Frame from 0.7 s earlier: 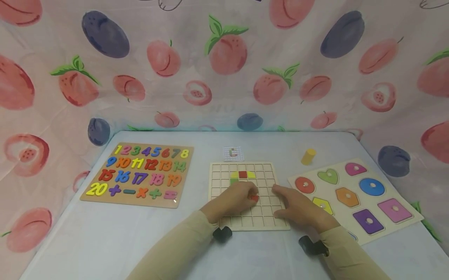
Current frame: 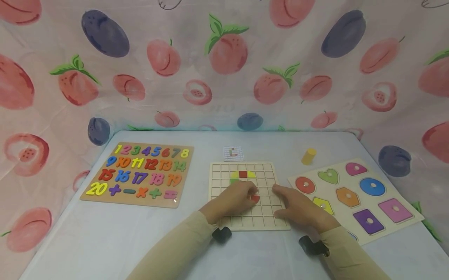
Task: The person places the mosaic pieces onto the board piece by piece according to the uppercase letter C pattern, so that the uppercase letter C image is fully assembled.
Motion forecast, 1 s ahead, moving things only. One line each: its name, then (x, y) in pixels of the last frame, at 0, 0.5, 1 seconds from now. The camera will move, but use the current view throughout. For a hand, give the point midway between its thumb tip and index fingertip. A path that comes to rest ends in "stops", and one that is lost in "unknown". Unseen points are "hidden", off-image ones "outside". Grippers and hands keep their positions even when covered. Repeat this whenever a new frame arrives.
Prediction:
left hand: (257, 197) (247, 192) (233, 185)
right hand: (274, 200) (275, 199) (281, 183)

